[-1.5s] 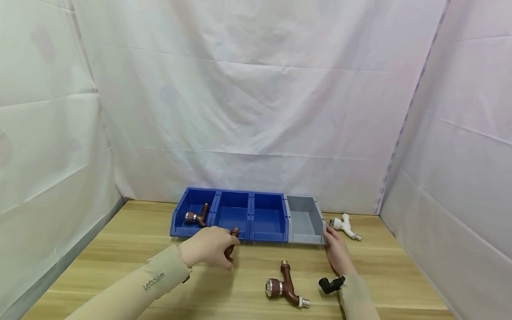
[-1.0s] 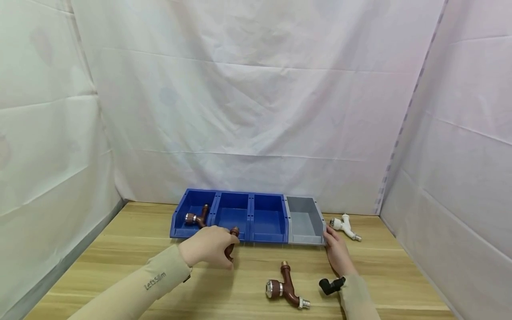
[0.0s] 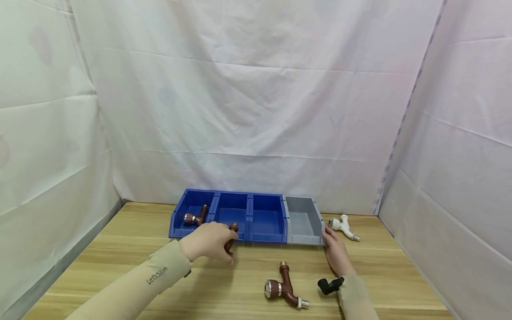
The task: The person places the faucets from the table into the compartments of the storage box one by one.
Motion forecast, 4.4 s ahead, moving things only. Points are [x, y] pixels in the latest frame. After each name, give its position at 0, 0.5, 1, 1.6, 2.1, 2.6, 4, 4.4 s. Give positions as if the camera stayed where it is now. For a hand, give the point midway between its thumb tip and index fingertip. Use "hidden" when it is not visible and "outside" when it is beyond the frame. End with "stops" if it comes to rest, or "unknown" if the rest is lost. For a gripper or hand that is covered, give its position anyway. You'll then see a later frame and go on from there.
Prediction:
brown faucet with chrome-trimmed knob: [230, 242] [229, 241] [229, 239] [228, 237] [230, 236] [230, 234] [230, 231] [231, 228]
left hand: [235, 255] [234, 253] [235, 252] [234, 250] [235, 249] [235, 247] [236, 242] [237, 240]

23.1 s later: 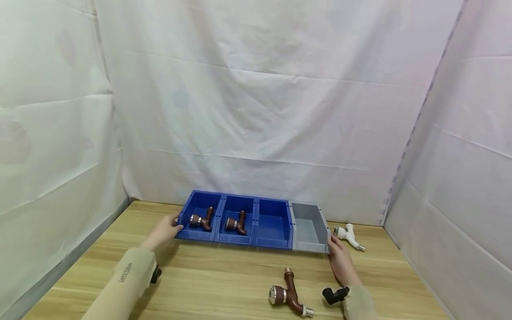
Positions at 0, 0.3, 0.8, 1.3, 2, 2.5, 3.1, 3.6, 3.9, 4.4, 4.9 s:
right hand: [329, 237] [329, 237] [331, 238] [330, 239] [330, 236] [330, 237] [332, 234] [337, 227] [332, 231] [308, 251] [287, 286]

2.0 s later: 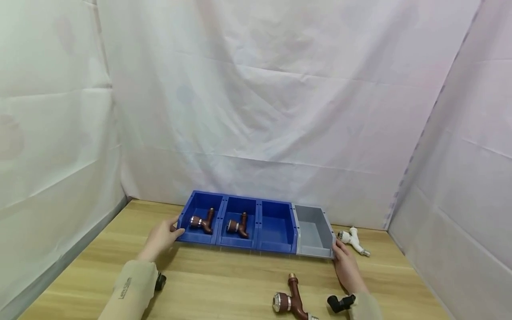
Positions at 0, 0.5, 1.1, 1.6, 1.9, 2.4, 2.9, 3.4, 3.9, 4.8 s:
right hand: [335, 241] [334, 241] [338, 239] [343, 231] [338, 236] [315, 256] [292, 293] [286, 301] [285, 302] [285, 307]

